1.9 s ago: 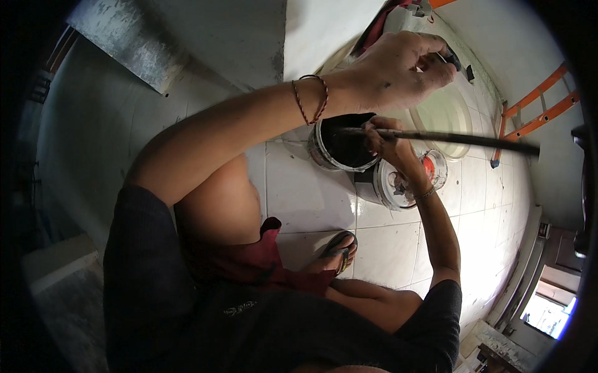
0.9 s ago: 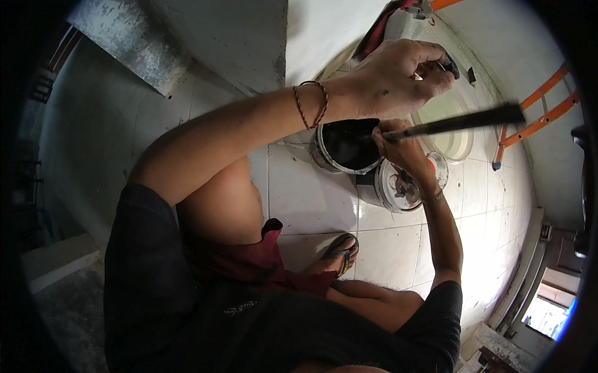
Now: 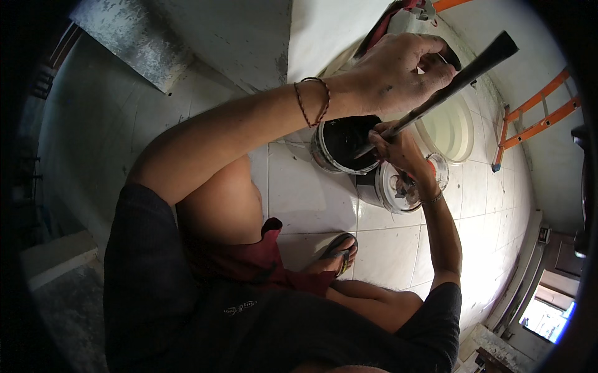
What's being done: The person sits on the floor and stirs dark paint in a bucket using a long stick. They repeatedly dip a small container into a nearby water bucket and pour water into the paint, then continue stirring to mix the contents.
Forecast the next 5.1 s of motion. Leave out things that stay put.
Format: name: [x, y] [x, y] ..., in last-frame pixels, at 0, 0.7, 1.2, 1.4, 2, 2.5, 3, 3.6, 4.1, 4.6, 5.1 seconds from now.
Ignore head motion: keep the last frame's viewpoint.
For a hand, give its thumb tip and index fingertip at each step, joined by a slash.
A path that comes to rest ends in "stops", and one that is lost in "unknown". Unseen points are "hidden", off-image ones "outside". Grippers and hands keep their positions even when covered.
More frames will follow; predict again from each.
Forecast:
long dark stirring stick: [432, 102] [434, 119] [431, 100] [436, 136] [431, 98] [436, 111] [442, 125] [463, 134] [470, 126] [476, 130] [474, 131]
left hand: [453, 78]/[445, 74] [449, 65]/[440, 62] [448, 67]/[440, 66] [449, 67]/[441, 64] [449, 64]/[443, 62] [448, 59]/[444, 60] [452, 62]/[439, 67] [453, 64]/[440, 66] [451, 68]/[440, 70] stops
right hand: [371, 132]/[377, 142] [375, 124]/[384, 135] [373, 129]/[381, 144] [376, 121]/[381, 135] [374, 129]/[381, 142] [372, 126]/[375, 139] [376, 118]/[379, 134] [404, 121]/[407, 134] [419, 114]/[419, 126] [421, 112]/[423, 128] [422, 112]/[425, 129]

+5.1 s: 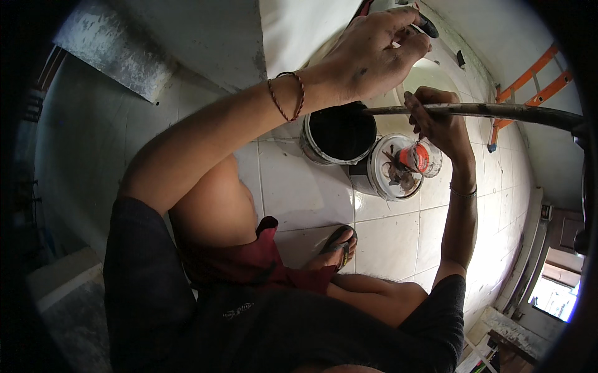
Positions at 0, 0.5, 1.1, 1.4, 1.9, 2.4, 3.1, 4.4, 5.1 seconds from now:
long dark stirring stick: [462, 109] [461, 110] [469, 117] [472, 124] [472, 129] [470, 120] [475, 106] [462, 144] [461, 125]
left hand: [430, 45]/[415, 53] [429, 45]/[420, 53] [428, 46]/[419, 53] [425, 48]/[414, 57] [427, 49]/[416, 57] [427, 50]/[421, 55] [429, 53]/[423, 57] [445, 53]/[426, 56] [440, 57]/[427, 50]
right hand: [406, 95]/[411, 112] [402, 98]/[411, 116] [411, 118]/[415, 117] [417, 122]/[420, 118] [417, 122]/[423, 120] [419, 118]/[425, 118] [420, 110]/[428, 115] [416, 130]/[428, 148] [412, 116]/[424, 132]

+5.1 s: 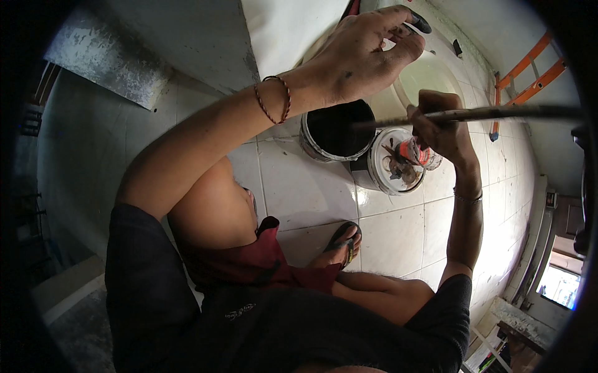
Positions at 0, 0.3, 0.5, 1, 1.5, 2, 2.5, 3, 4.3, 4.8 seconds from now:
long dark stirring stick: [460, 115] [458, 96] [463, 94] [427, 61] [399, 45] [384, 38] [382, 43] [379, 36] [376, 22] [371, 33]
small plastic cup with red label: [420, 154] [420, 154] [420, 154] [420, 154] [420, 154] [424, 142] [411, 122] [381, 111] [386, 100] [462, 90]
left hand: [432, 44]/[418, 39] [434, 61]/[419, 46] [454, 108]/[443, 58] [440, 88]/[422, 70] [426, 58]/[418, 50] [404, 40]/[406, 35] [404, 40]/[407, 36] [404, 39]/[405, 34] [398, 28]/[400, 24] [397, 29]/[399, 24]
right hand: [408, 108]/[422, 124] [404, 106]/[419, 120] [410, 101]/[420, 105] [385, 118]/[398, 82] [422, 177]/[432, 106] [411, 160]/[424, 114] [402, 139]/[415, 96] [390, 110]/[385, 91] [391, 113]/[396, 71] [443, 102]/[476, 68]

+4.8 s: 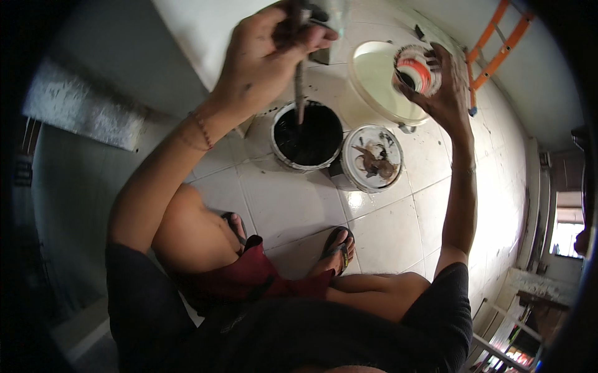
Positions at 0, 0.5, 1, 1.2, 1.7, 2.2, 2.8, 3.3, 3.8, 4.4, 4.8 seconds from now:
long dark stirring stick: [299, 42] [296, 30] [302, 34] [301, 51] [306, 58] [304, 59] [307, 59] [305, 61] [315, 62] [347, 64] [354, 60]
small plastic cup with red label: [415, 72] [390, 87] [387, 85] [397, 77] [357, 87] [347, 92] [361, 84] [388, 118] [393, 143] [382, 150] [382, 150]
left hand: [322, 30]/[326, 25] [318, 30]/[319, 26] [323, 34]/[325, 30] [322, 32]/[326, 26] [324, 33]/[326, 32] [326, 32]/[327, 31] [327, 35]/[327, 33] [323, 39]/[327, 34] [334, 47]/[336, 40] [356, 79]/[349, 67] [343, 69]/[329, 36]
right hand: [402, 89]/[429, 46] [394, 90]/[381, 65] [389, 99]/[385, 64] [395, 92]/[400, 53] [360, 101]/[358, 59] [340, 103]/[326, 74] [340, 102]/[314, 82] [371, 133]/[405, 86] [383, 165]/[406, 111] [319, 104]/[330, 92] [319, 108]/[327, 102]

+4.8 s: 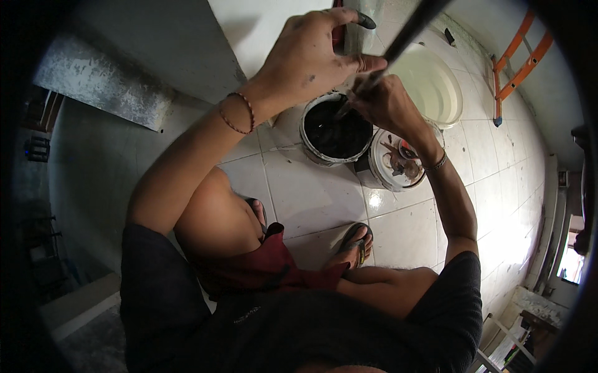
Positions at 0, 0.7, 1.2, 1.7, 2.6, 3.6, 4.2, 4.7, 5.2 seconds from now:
long dark stirring stick: [389, 58] [414, 79] [414, 77] [418, 84] [418, 106] [423, 92] [400, 73] [403, 82] [409, 87]
left hand: [381, 64]/[369, 31] [367, 58]/[355, 26] [376, 61]/[360, 30] [380, 69]/[365, 36] [379, 67]/[369, 44] [367, 52]/[368, 35] [360, 49]/[369, 40] [362, 50]/[371, 40] [365, 50]/[372, 37]
right hand: [353, 101]/[361, 97] [364, 113]/[378, 115] [360, 114]/[374, 116] [361, 117]/[373, 114] [357, 114]/[369, 115] [359, 114]/[371, 113] [357, 105]/[369, 113] [352, 102]/[364, 113] [351, 103]/[362, 111]

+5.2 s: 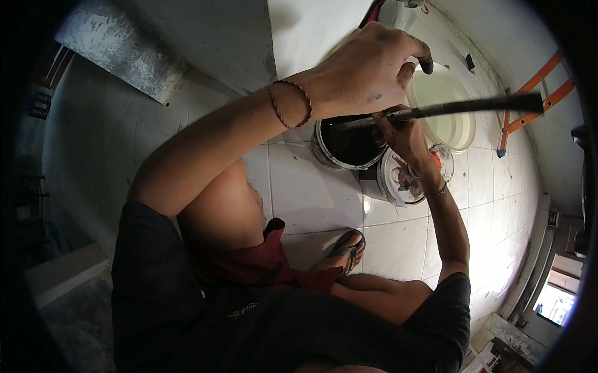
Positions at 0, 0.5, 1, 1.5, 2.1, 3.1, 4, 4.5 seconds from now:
long dark stirring stick: [435, 110] [440, 118] [448, 118] [446, 107] [437, 100] [440, 114] stops

